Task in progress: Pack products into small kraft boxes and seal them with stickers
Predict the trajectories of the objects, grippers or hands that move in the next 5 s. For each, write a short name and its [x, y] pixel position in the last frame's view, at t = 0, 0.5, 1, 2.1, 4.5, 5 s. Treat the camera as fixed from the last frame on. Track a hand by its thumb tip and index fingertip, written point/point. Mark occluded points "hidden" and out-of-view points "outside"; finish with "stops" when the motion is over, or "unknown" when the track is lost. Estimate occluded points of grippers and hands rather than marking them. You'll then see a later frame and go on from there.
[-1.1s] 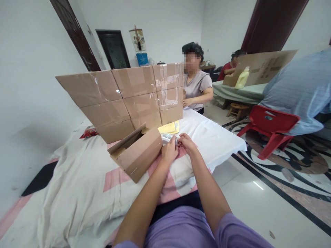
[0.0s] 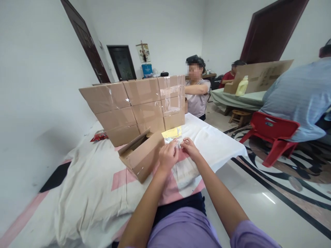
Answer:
small kraft box: [143, 156] [145, 152] [139, 158] [137, 159] [144, 156] [143, 162]
left hand: [174, 148]/[177, 142] [143, 149]/[143, 144] [150, 152]/[144, 147] [149, 152]/[140, 146] [150, 155]/[144, 147] [140, 164]/[141, 152]
right hand: [181, 144]/[185, 141] [158, 144]/[164, 139] [146, 145]/[148, 136] [139, 143]/[143, 144] [155, 139]/[163, 136] [177, 158]/[176, 158]

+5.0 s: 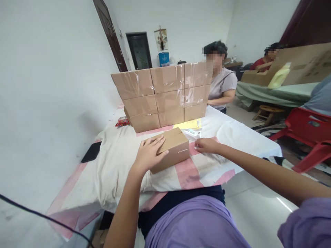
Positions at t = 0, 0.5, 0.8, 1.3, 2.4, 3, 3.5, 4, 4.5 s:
small pale blue sticker: [196, 147] [194, 143] [193, 141] [189, 139] [181, 137] [177, 140] [176, 140] stops
left hand: [166, 150]/[166, 139] [159, 152]/[159, 139] [158, 154]/[160, 139] [156, 154]/[158, 139] [156, 154]/[158, 140] [154, 155]/[156, 140] [154, 156]/[156, 140] [152, 156]/[154, 140] [151, 156]/[152, 141]
right hand: [198, 150]/[198, 150] [192, 142]/[195, 148] [191, 141]/[185, 136] [189, 138]/[184, 131] [179, 137]/[177, 132] [176, 140]/[176, 137] [176, 136]/[176, 137] [176, 140]/[174, 137] [175, 136]/[174, 137]

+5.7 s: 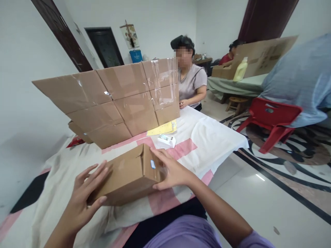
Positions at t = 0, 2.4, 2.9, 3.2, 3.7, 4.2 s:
small kraft box: [129, 176] hidden [151, 98] stops
small kraft box: [79, 131] [15, 156] [127, 154] [120, 146] [120, 146] [123, 152]
red snack packet: [76, 142] hidden hidden hidden [83, 118] hidden
right hand: [155, 190]/[152, 147] [44, 183]/[26, 186] [130, 194]/[133, 190] [127, 188]/[132, 186] [104, 114]/[93, 99] unknown

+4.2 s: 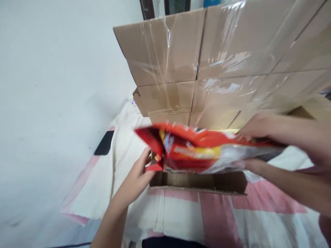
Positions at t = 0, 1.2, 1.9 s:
small kraft box: [199, 181] [190, 166] [191, 164]
left hand: [158, 163]/[158, 147] [162, 168]/[157, 148] [187, 181]/[190, 156]

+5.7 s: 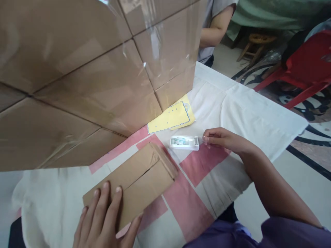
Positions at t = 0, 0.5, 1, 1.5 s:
small kraft box: [133, 185] [145, 188] [150, 189] [151, 188]
right hand: [202, 141]/[206, 146] [156, 190]/[145, 161] [143, 161]/[150, 129] [142, 160]/[157, 140]

